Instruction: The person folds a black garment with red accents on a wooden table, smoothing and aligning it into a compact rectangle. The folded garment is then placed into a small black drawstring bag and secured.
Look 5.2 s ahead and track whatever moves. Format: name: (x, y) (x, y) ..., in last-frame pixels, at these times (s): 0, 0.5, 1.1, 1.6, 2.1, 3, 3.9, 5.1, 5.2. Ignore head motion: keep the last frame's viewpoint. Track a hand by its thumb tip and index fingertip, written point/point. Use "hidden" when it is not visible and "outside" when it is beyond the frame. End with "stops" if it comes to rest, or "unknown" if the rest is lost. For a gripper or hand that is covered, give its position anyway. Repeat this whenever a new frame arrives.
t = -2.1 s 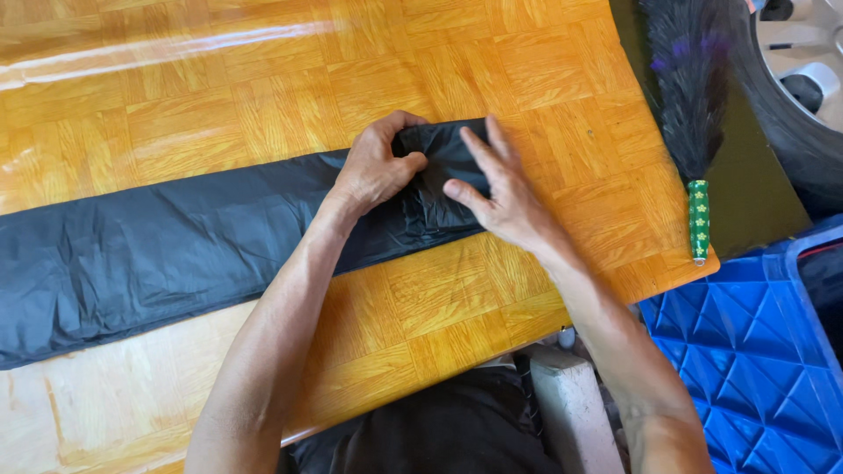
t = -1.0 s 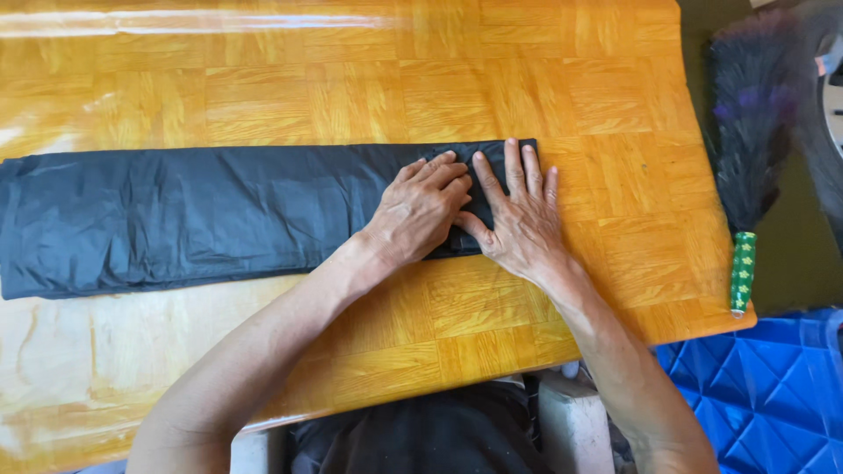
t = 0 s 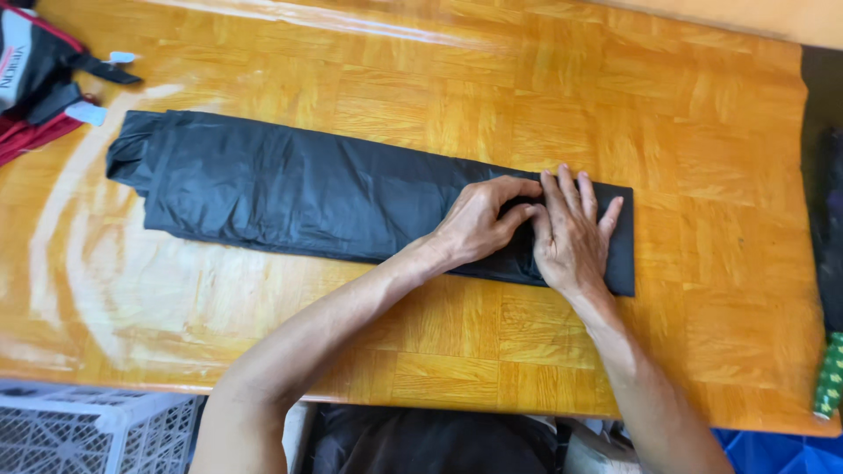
black folded garment: (362, 200) (411, 203) (410, 204) (427, 205) (423, 205) (434, 201) (432, 203) (428, 203) (418, 208)
black VISION pouch with red zipper: hidden outside outside (394, 7) (673, 136) (666, 111) (630, 109) (621, 110) (621, 110)
left hand: (548, 199)/(555, 175) (189, 37)/(173, 27) (76, 80)/(85, 59) (419, 50)/(457, 34) (595, 139)/(608, 147) (600, 269)/(600, 232) (601, 267)/(599, 233) (601, 267)/(596, 232) (596, 259)/(596, 232)
right hand: (551, 217)/(566, 184) (544, 220)/(566, 183) (544, 221)/(567, 184) (549, 221)/(574, 183) (549, 226)/(585, 191) (694, 181)/(685, 159) (671, 191)/(659, 176) (655, 246)/(668, 225) (646, 253)/(671, 235)

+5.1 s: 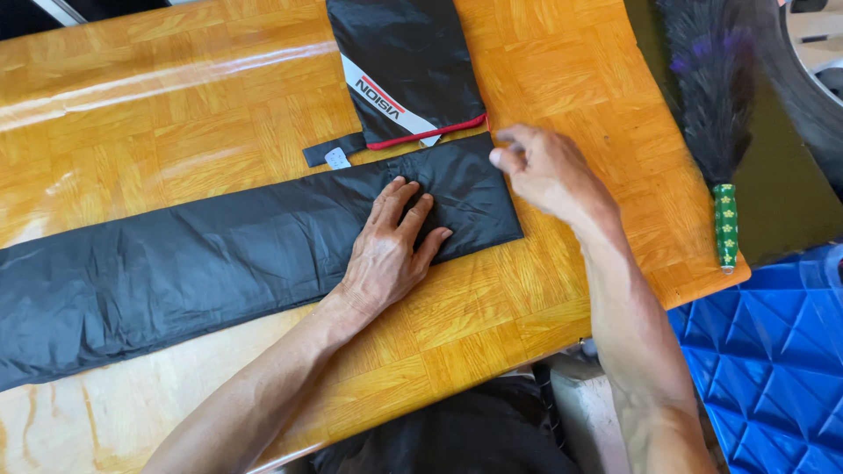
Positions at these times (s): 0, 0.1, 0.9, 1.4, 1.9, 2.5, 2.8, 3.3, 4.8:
black folded garment: (244, 254) (246, 259) (214, 274) (165, 281) (148, 286) (145, 276) (161, 272) (272, 241) (269, 237)
left hand: (445, 227)/(427, 197) (437, 222)/(429, 196) (402, 224)/(397, 193) (293, 141)/(298, 168) (301, 192)/(293, 174) (307, 249)/(295, 192) (336, 249)/(320, 193) (429, 220)/(402, 173) (428, 212)/(400, 173)
right hand: (488, 181)/(495, 155) (486, 191)/(504, 161) (396, 256)/(444, 211) (395, 267)/(359, 231) (313, 234)/(327, 177) (314, 238)/(326, 181) (341, 238)/(351, 179) (426, 208)/(455, 157) (431, 204)/(440, 168)

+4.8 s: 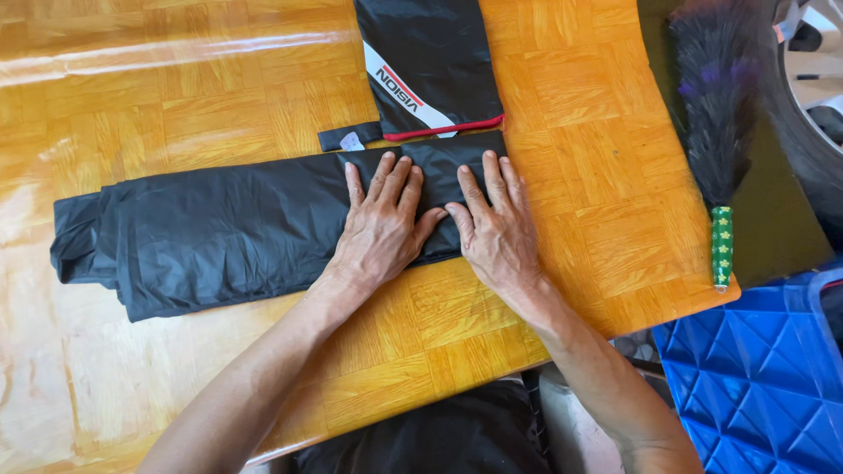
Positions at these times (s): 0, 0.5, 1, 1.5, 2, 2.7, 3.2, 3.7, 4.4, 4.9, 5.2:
black folded garment: (279, 226) (278, 229) (275, 232) (278, 239) (275, 237) (277, 246) (280, 243) (278, 242) (276, 249) (284, 246) (287, 245)
black VISION pouch with red zipper: (428, 63) (428, 63) (428, 63) (428, 63) (428, 63) (352, 64) (360, 60) (377, 34) stops
left hand: (441, 212)/(415, 171) (439, 213)/(412, 173) (438, 215)/(422, 172) (432, 223)/(414, 181) (429, 223)/(413, 181) (428, 222)/(411, 179) (407, 174)/(374, 136) (415, 154)/(404, 123) (438, 233)/(406, 175) (245, 343)/(160, 337) (236, 335)/(217, 319)
right hand: (444, 204)/(456, 168) (439, 205)/(451, 167) (440, 201)/(458, 156) (431, 203)/(440, 156) (425, 200)/(439, 149) (414, 167)/(425, 127) (410, 181)/(409, 143) (401, 188)/(408, 157) (406, 186)/(400, 149) (393, 193)/(399, 150) (394, 195)/(399, 150)

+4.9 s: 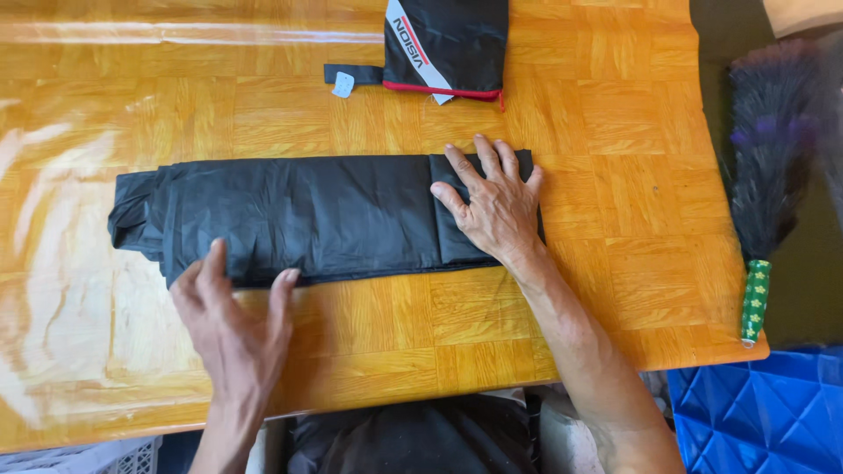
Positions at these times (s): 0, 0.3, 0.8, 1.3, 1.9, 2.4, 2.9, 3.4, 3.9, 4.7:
black folded garment: (329, 217) (333, 215) (340, 203) (401, 194) (426, 198) (434, 202) (427, 201) stops
left hand: (280, 296)/(208, 276) (275, 285)/(260, 269) (313, 208)/(269, 228) (324, 234)/(331, 179) (329, 243)/(377, 193) (421, 187)/(414, 174) (434, 202)/(430, 184) (448, 218)/(450, 187) (451, 233)/(451, 175) (458, 230)/(453, 170)
right hand: (438, 186)/(452, 147) (439, 188)/(451, 146) (441, 181)/(454, 146) (448, 179)/(456, 150) (458, 190)/(465, 175) (465, 187)/(464, 151) (464, 178)/(478, 134) (473, 168)/(488, 128) (461, 168)/(469, 130) (467, 177)/(502, 132)

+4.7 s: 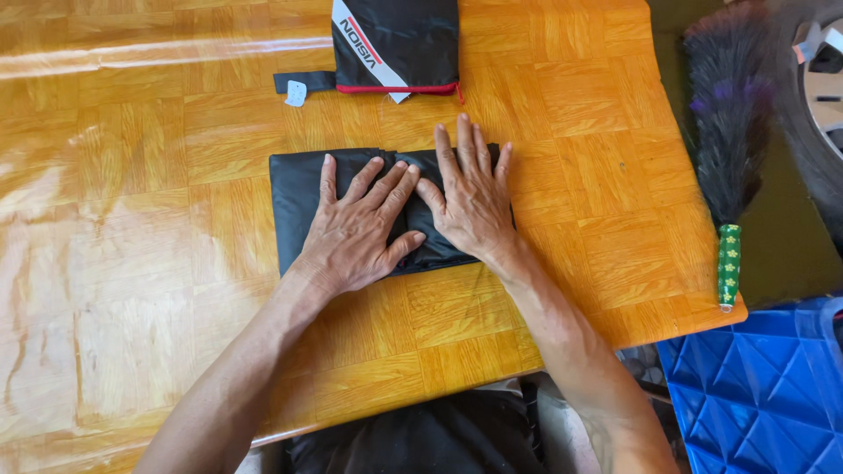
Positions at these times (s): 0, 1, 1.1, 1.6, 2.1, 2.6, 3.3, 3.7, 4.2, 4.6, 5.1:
black folded garment: (391, 211) (381, 214) (373, 211) (348, 215) (346, 217) (387, 206) (399, 215) (391, 212) (355, 186) (358, 168) (386, 203)
left hand: (425, 236)/(415, 176) (388, 221)/(398, 173) (380, 207)/(386, 159) (342, 201)/(301, 178) (352, 174)/(322, 172) (359, 197)/(286, 123) (391, 224)/(346, 191) (315, 163)/(309, 154) (315, 152)/(286, 143) (400, 222)/(357, 189) (405, 210)/(338, 172)
right hand: (430, 182)/(460, 133) (391, 240)/(404, 208) (389, 248)/(421, 209) (349, 262)/(361, 175) (346, 317)/(327, 216) (436, 164)/(446, 164) (409, 201)/(435, 156) (385, 193)/(433, 127) (360, 210)/(405, 137) (379, 215)/(390, 150) (427, 168)/(429, 148)

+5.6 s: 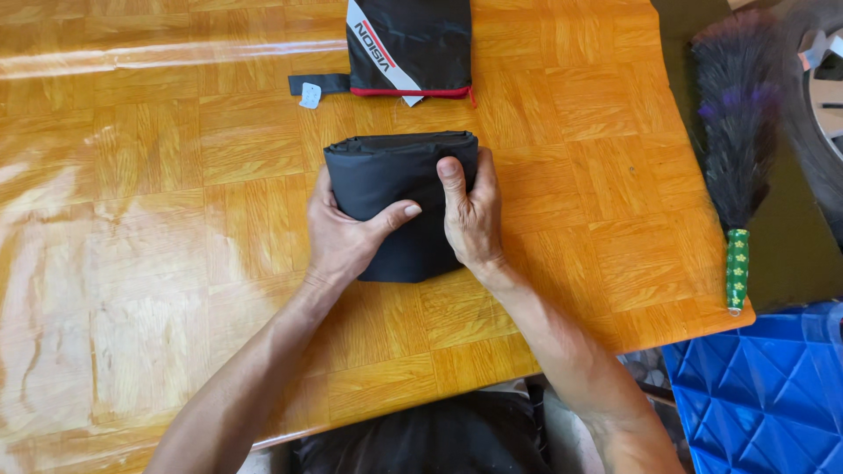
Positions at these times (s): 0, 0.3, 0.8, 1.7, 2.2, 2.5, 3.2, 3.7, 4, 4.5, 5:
black folded garment: (402, 204) (420, 203) (419, 199) (403, 175) (393, 174) (395, 171) (416, 185) (415, 211) (356, 169) (366, 177) (372, 211)
left hand: (425, 217)/(371, 173) (419, 252)/(368, 179) (413, 211)/(347, 167) (397, 230)/(375, 158) (392, 235)/(370, 157) (394, 231)/(373, 158) (393, 234)/(387, 165) (406, 217)/(397, 197) (329, 209)/(319, 137) (367, 172)/(247, 84) (382, 181)/(304, 115)
right hand: (455, 159)/(458, 163) (465, 228)/(476, 178) (454, 201)/(489, 173) (352, 248)/(378, 197) (362, 238)/(391, 200) (367, 235)/(380, 230) (437, 190)/(469, 113) (456, 125)/(469, 105) (340, 253)/(392, 135) (385, 173)/(386, 141) (400, 145)/(420, 165)

